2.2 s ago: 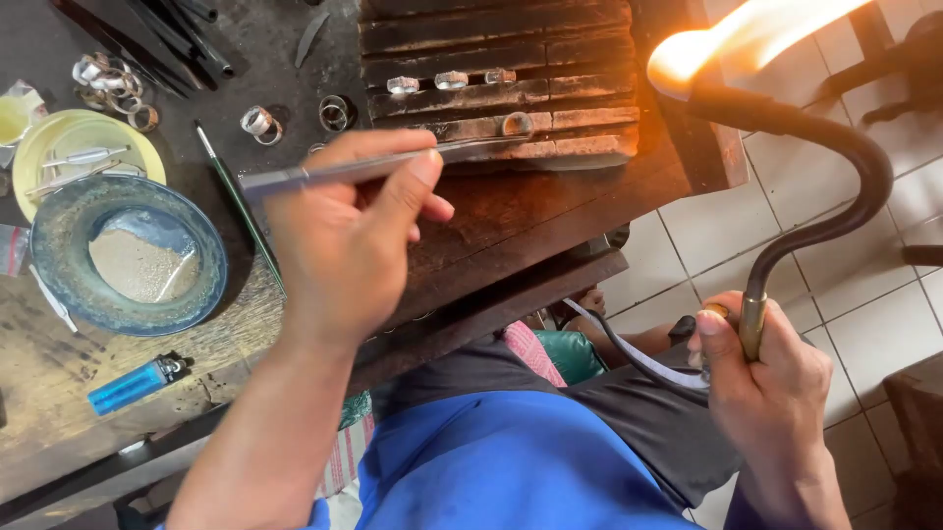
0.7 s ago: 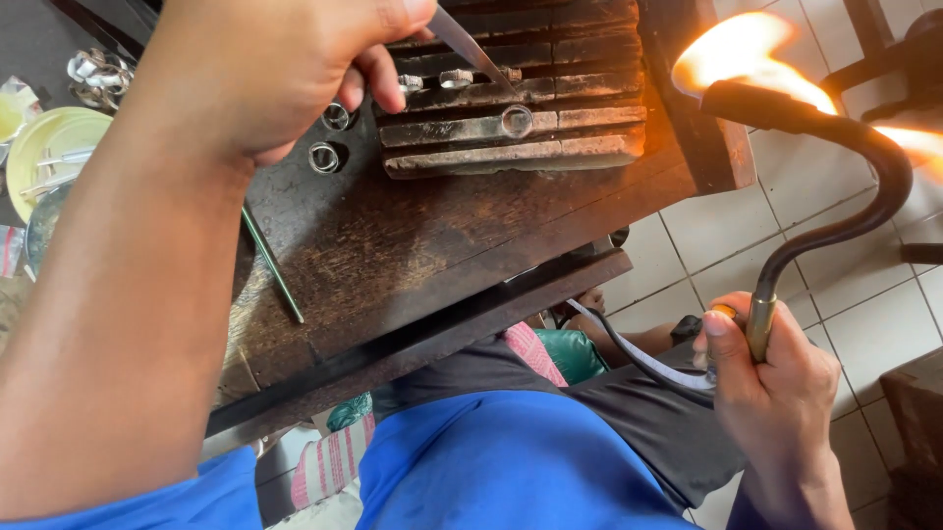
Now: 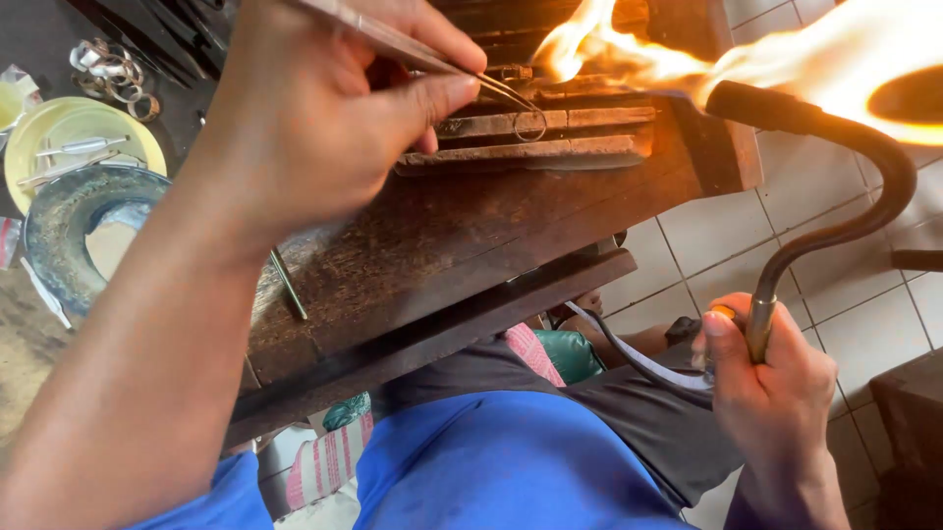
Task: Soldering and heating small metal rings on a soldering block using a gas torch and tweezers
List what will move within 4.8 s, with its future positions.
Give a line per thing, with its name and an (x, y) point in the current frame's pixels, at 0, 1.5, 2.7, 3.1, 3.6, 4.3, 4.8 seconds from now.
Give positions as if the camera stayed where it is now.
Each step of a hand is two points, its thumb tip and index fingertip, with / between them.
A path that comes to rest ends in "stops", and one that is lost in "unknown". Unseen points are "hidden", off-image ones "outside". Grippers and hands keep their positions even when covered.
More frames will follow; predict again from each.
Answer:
gas torch with curved black neck and brass handle: (819, 238) (740, 249) (744, 246) (778, 237) (799, 247) (788, 244) (740, 248)
long steel tweezers: (405, 47) (470, 251) (440, 250) (388, 220) (426, 105) (499, 267) (514, 279)
small metal ring: (530, 125) (527, 136) (509, 150) (509, 150) (517, 156) (531, 137) (531, 140)
left hand: (477, 84)/(471, 64) (476, 238)/(489, 235) (459, 235)/(454, 218) (442, 196)/(436, 175) (477, 135)/(495, 122) (512, 241)/(514, 245) (529, 258)/(527, 263)
right hand: (720, 311)/(714, 322) (671, 326)/(672, 329) (664, 323)/(665, 324) (682, 314)/(683, 322) (698, 317)/(695, 326) (694, 315)/(691, 321) (669, 324)/(672, 322)

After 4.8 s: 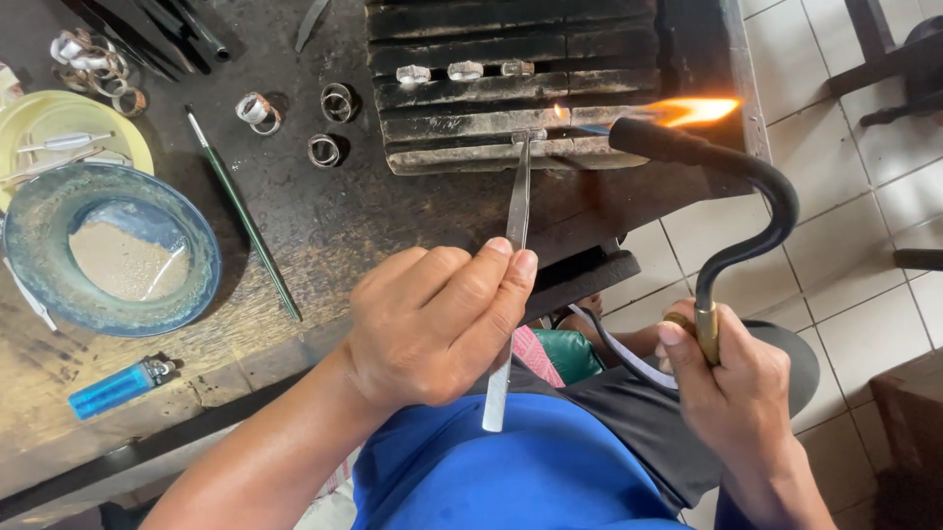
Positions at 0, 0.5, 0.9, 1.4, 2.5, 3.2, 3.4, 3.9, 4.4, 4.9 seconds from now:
gas torch with curved black neck and brass handle: (746, 249) (736, 249) (731, 252) (767, 252) (739, 254) (746, 268) (745, 267) (767, 249) (790, 250) (762, 251)
long steel tweezers: (510, 283) (506, 281) (431, 279) (440, 266) (449, 249) (434, 251) (434, 251) (434, 251) (452, 263) (461, 261)
left hand: (526, 260)/(523, 266) (511, 261)/(526, 249) (451, 270)/(437, 248) (464, 255)/(442, 234) (471, 240)/(450, 217) (453, 240)/(433, 222) (452, 241)/(431, 223) (454, 242)/(434, 224) (475, 260)/(458, 237) (480, 256)/(468, 234)
right hand: (671, 327)/(674, 324) (668, 329)/(673, 329) (667, 330)/(671, 330) (677, 330)/(685, 329) (664, 329)/(668, 325) (669, 335)/(669, 325) (668, 335)/(672, 327) (679, 322)/(678, 325) (685, 321)/(690, 312) (674, 321)/(676, 324)

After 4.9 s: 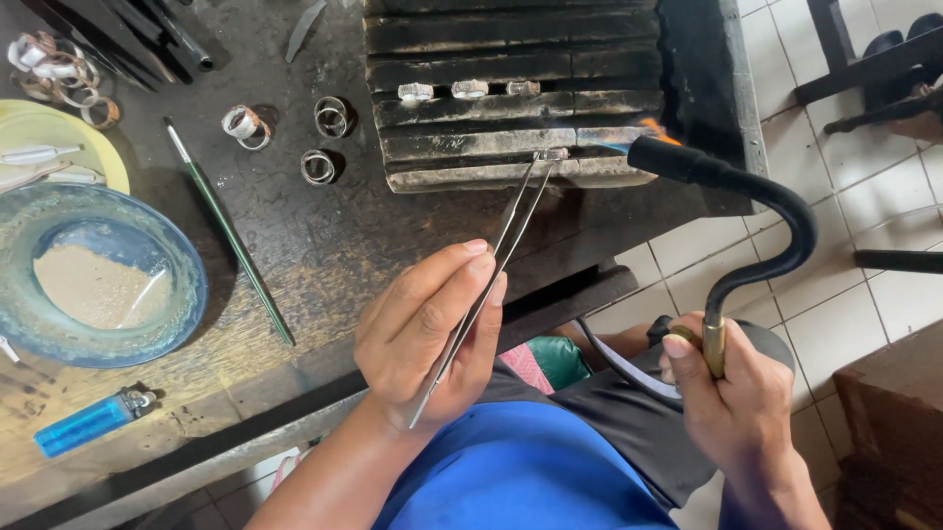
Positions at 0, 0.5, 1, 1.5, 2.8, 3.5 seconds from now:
gas torch with curved black neck and brass handle: (762, 269) (748, 271) (751, 272) (769, 266) (747, 246) (766, 224)
long steel tweezers: (479, 291) (496, 290) (496, 290) (478, 283) outside outside
small metal ring: (551, 155) (556, 154) (556, 154) (559, 154) (200, 115) (231, 123)
left hand: (497, 285)/(488, 265) (512, 282)/(507, 269) (510, 280)/(507, 267) (491, 272)/(484, 265) (29, 131)/(31, 141) (63, 265)/(40, 252)
right hand: (677, 338)/(677, 340) (670, 339)/(671, 341) (675, 339)/(674, 337) (677, 339)/(678, 336) (678, 312)/(672, 330) (682, 323)/(678, 325)

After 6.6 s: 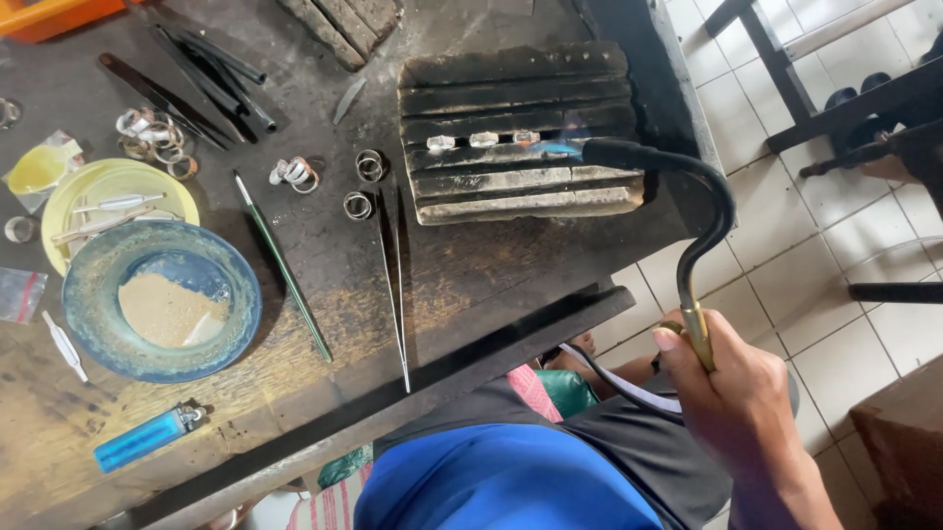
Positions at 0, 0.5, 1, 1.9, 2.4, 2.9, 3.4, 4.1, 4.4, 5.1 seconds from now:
gas torch with curved black neck and brass handle: (707, 238) (720, 227) (706, 231) (700, 225) (699, 229) (714, 228) (757, 221) (731, 219) (733, 226) (725, 223)
right hand: (670, 338)/(673, 343) (666, 328)/(686, 336) (664, 329)/(669, 343) (666, 325)/(669, 336) (663, 331)/(666, 342) (674, 327)/(680, 336) (727, 335)/(747, 336) (719, 340)/(745, 342) (706, 344)/(713, 356) (688, 334)/(694, 343)

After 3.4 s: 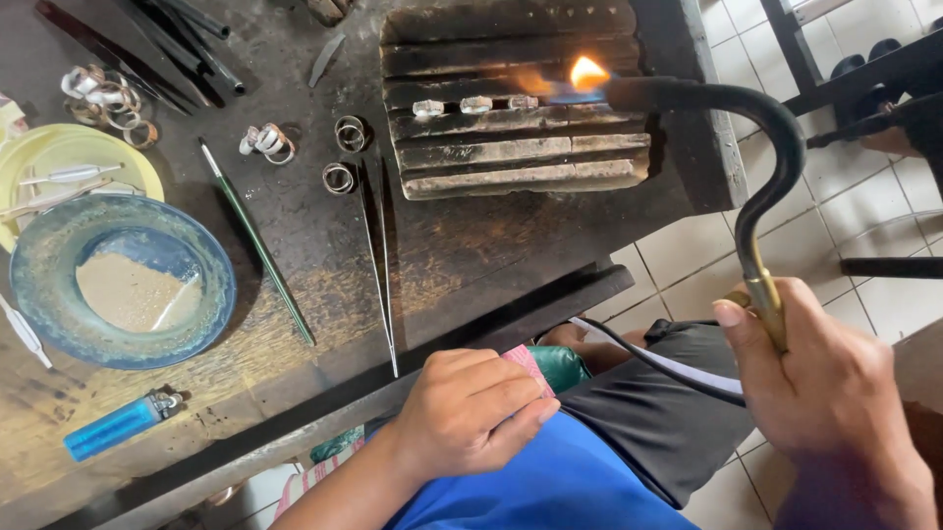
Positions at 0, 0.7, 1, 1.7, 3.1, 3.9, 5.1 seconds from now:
gas torch with curved black neck and brass handle: (766, 197) (739, 195) (741, 202) (732, 199) (736, 195) (709, 199) (722, 195)
left hand: (552, 403)/(539, 399) (551, 400)/(536, 402) (552, 401)/(540, 401) (552, 398)/(539, 398) (545, 403)/(533, 397) (543, 402)/(532, 399) (554, 423)/(537, 412)
right hand: (729, 317)/(749, 317) (720, 323)/(747, 324) (706, 326)/(712, 338) (689, 316)/(693, 325) (700, 316)/(702, 315) (677, 316)/(683, 325) (683, 315)/(687, 327)

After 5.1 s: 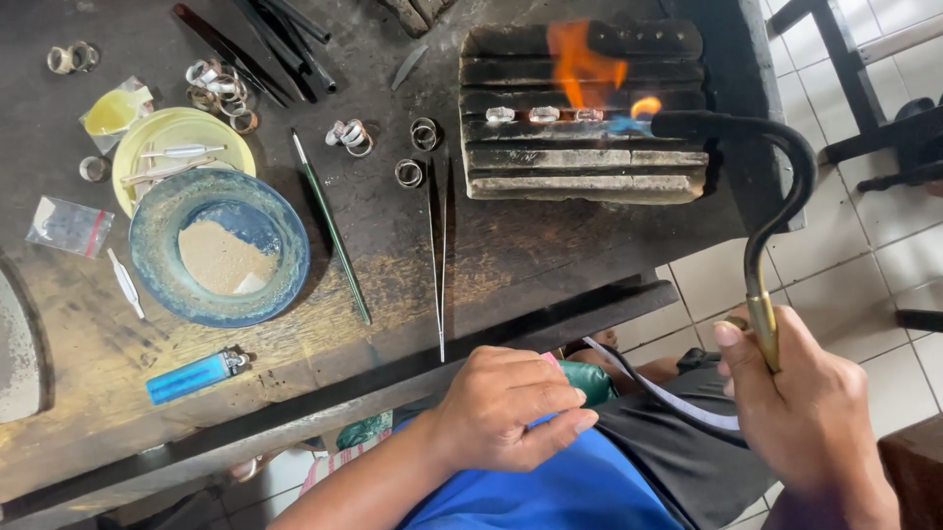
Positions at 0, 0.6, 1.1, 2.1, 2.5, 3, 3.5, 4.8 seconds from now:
gas torch with curved black neck and brass handle: (778, 216) (780, 228) (823, 228) (823, 233) (809, 231) (876, 232) (824, 238) (811, 237)
left hand: (596, 415)/(579, 404) (581, 394)/(586, 394) (565, 355)/(572, 368) (561, 354)/(570, 361) (562, 354)/(571, 361) (554, 359)/(568, 359) (544, 373)/(567, 360) (548, 366)/(568, 362)
right hand: (729, 332)/(731, 345) (733, 340)/(735, 346) (769, 348)/(781, 354) (759, 346)/(763, 355) (749, 341)/(751, 352) (765, 340)/(766, 343) (756, 347)/(768, 358) (784, 346)/(812, 347)

